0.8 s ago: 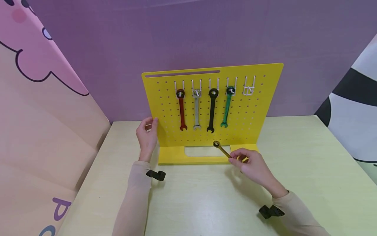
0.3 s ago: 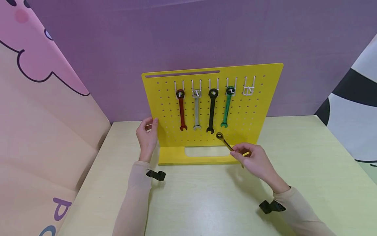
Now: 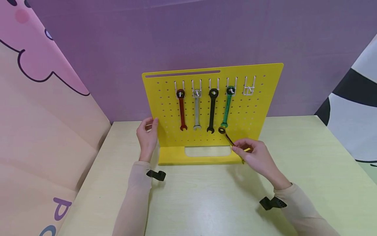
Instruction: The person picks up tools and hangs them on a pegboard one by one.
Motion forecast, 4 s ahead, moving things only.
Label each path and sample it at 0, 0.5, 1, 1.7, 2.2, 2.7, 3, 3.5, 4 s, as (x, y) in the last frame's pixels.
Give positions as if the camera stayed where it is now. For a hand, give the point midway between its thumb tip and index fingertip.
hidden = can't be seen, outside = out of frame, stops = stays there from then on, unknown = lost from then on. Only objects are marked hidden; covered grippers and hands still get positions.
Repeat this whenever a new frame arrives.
gold combination wrench: (233, 145) (236, 140) (240, 135) (247, 123) (254, 118) (254, 113) (251, 113) (249, 110) (247, 107)
right hand: (238, 147) (240, 141) (245, 136) (252, 126) (258, 121) (258, 116) (255, 114) (252, 112) (250, 111)

